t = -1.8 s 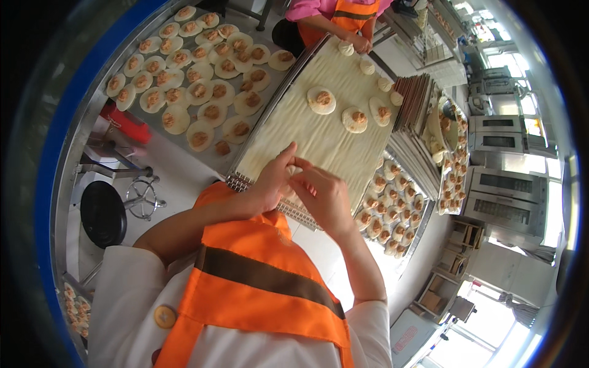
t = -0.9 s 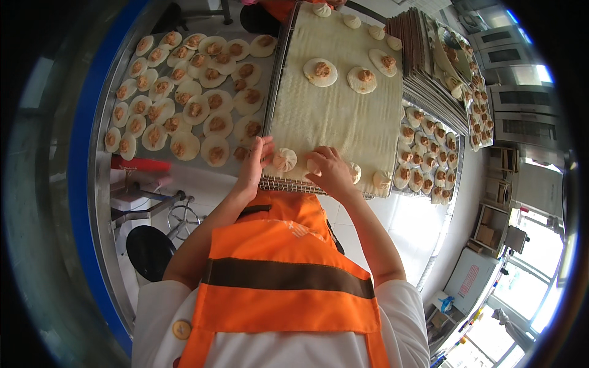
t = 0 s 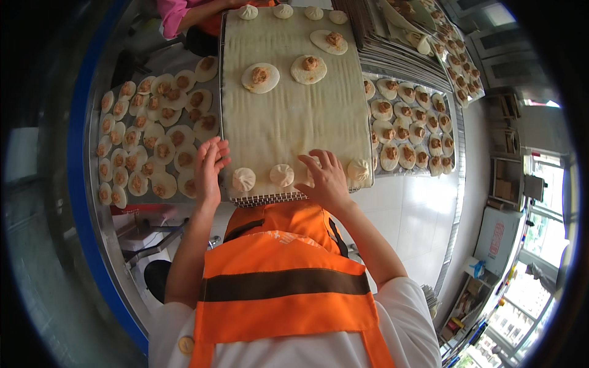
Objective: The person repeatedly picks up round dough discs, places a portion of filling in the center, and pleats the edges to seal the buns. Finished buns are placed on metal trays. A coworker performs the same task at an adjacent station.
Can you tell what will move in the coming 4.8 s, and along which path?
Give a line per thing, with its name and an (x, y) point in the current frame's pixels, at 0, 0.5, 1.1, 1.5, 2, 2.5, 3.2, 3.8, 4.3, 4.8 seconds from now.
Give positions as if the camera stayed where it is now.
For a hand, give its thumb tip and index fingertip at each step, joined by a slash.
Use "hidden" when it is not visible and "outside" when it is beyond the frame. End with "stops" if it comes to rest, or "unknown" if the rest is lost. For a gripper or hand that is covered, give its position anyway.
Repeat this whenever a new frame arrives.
dough disc with filling: (260, 77) (260, 77) (263, 77) (309, 113) (314, 161) (313, 174) (308, 166) (307, 158) (311, 165) (311, 151)
left hand: (211, 144)/(219, 139) (233, 86)/(224, 90) (261, 80)/(247, 71) (297, 113)/(296, 103) (311, 160)/(309, 137) (307, 174)/(309, 151) (298, 160)/(302, 143) (301, 160)/(306, 146) (299, 172)/(304, 156) (291, 154)/(298, 139)
right hand: (303, 178)/(301, 157) (295, 190)/(289, 170) (272, 189)/(266, 173) (327, 124)/(321, 117) (322, 157)/(321, 148) (319, 171)/(316, 162) (318, 163)/(315, 156) (314, 160)/(312, 150) (311, 163)/(310, 156) (309, 151)/(312, 145)

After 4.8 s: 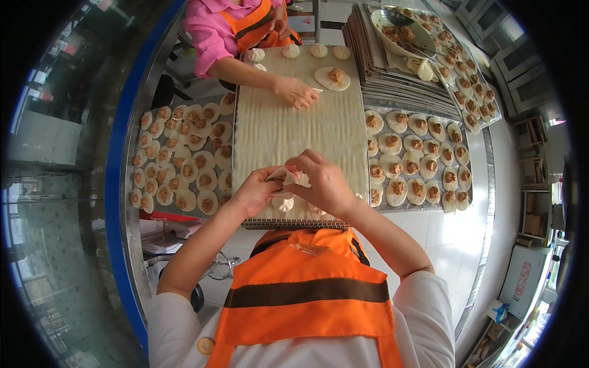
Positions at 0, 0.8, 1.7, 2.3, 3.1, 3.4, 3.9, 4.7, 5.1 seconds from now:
dough disc with filling: (286, 180) (285, 176) (282, 178) (282, 186) (280, 188) (283, 192) (287, 198) (286, 192) (268, 177)
left hand: (284, 184)/(293, 171) (281, 175)/(292, 161) (255, 145)/(294, 165) (263, 146)/(300, 176) (255, 154)/(295, 167) (263, 159)/(295, 173) (273, 162)/(304, 180) (271, 159)/(299, 173) (247, 147)/(282, 159)
right hand: (292, 181)/(294, 176) (292, 175)/(296, 170) (289, 183)/(288, 177) (293, 182)/(289, 179) (283, 192)/(288, 182) (284, 202)/(290, 192) (289, 203)/(291, 192) (284, 194)/(288, 187) (265, 177)/(269, 173)

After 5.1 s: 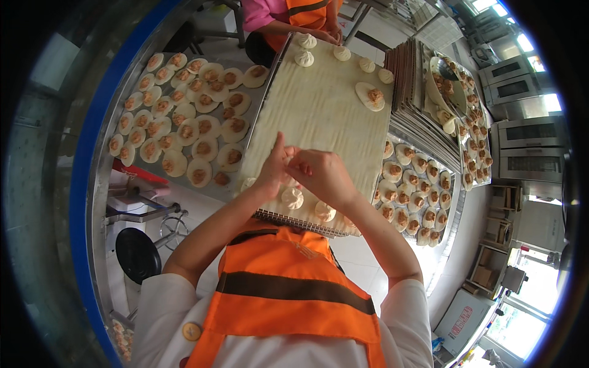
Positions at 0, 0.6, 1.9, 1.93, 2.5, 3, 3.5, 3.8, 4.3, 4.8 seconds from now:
dough disc with filling: (291, 171) (264, 155) (263, 149) stops
dough disc with filling: (387, 191) (387, 191) (379, 189) (380, 189) (407, 188) (417, 208) (410, 216) (406, 218) (401, 214) (398, 220)
left hand: (276, 132)/(304, 156) (239, 134)/(258, 138) (371, 198)/(366, 179) (371, 198)/(369, 180) (400, 182)/(397, 176) (401, 207)/(402, 195) (392, 212)/(394, 202) (386, 215)/(389, 208) (389, 210)/(391, 199) (383, 215)/(387, 210)
right hand: (291, 171)/(295, 168) (260, 152)/(264, 149) (417, 230)/(416, 229) (417, 230)/(416, 229) (420, 222)/(419, 220) (415, 213)/(418, 208) (412, 216)/(413, 208) (408, 219)/(410, 211) (404, 217)/(403, 208) (401, 220)/(402, 212)

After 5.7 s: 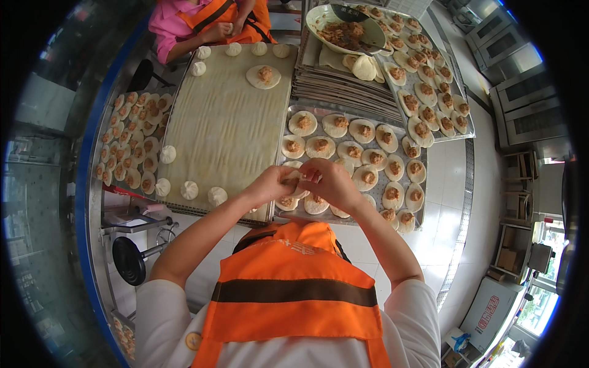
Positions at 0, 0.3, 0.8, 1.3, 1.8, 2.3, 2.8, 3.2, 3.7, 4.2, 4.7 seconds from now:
dough disc with filling: (294, 182) (290, 179) (293, 186) (296, 178) (294, 184) (284, 178) (281, 190) (274, 198) (279, 193) (282, 195) (284, 195)
left hand: (293, 185)/(304, 175) (290, 174)/(301, 165) (296, 190)/(306, 179) (295, 179)/(309, 168) (296, 177)/(308, 176) (270, 150)/(298, 164) (275, 151)/(303, 178) (279, 151)/(304, 190) (272, 157)/(301, 177) (274, 161)/(302, 178) (278, 158)/(303, 178)
right hand: (303, 182)/(305, 174) (300, 184)/(302, 177) (299, 191)/(301, 184) (305, 188)/(308, 178) (299, 181)/(301, 171) (293, 178)/(297, 170) (287, 189)/(285, 183) (290, 197)/(287, 189) (287, 202)/(289, 190) (286, 202)/(293, 194) (289, 201)/(296, 193)

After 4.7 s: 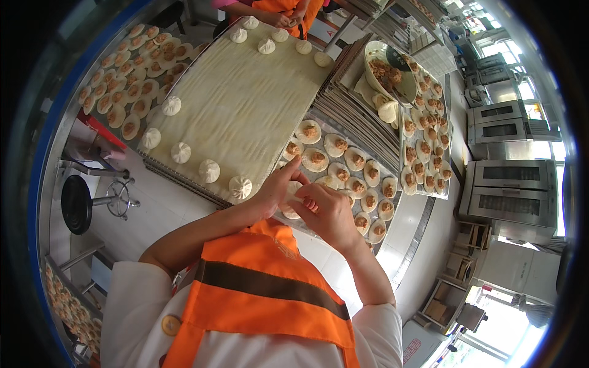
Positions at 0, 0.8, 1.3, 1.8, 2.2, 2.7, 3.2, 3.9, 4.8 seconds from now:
dough disc with filling: (294, 195) (267, 171) (256, 144) stops
dough disc with filling: (290, 174) (290, 174) (290, 174) (290, 174) (291, 179) (319, 178) (348, 196) (325, 202) (325, 197)
left hand: (293, 157)/(307, 184) (268, 137)/(286, 165) (232, 132)/(239, 134) (275, 179)/(285, 173) (263, 176)/(273, 171) (290, 180)/(296, 170) (320, 190)/(319, 181) (306, 194)/(310, 188) (306, 190)/(311, 184)
right hand: (293, 202)/(303, 197) (270, 178)/(271, 172) (255, 142)/(261, 138) (333, 197)/(330, 197) (338, 211)/(333, 210) (329, 208)/(327, 206) (327, 199)/(332, 193) (315, 199)/(317, 186) (319, 193)/(324, 189)

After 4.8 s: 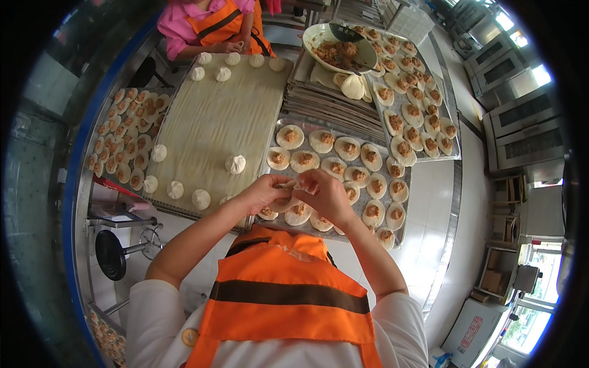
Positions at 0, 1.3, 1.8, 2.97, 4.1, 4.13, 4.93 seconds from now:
dough disc with filling: (285, 194) (290, 181) (285, 190) (283, 199) (282, 185) (283, 184) (274, 195)
left hand: (291, 194)/(298, 186) (289, 182)/(301, 171) (288, 194)/(301, 185) (281, 202)/(292, 195) (275, 153)/(296, 175) (274, 153)/(295, 176) (273, 147)/(300, 185)
right hand: (299, 193)/(302, 187) (303, 186)/(306, 181) (297, 194)/(297, 188) (284, 199)/(286, 191) (285, 187)/(284, 178) (285, 186)/(285, 178) (283, 196)/(279, 183)

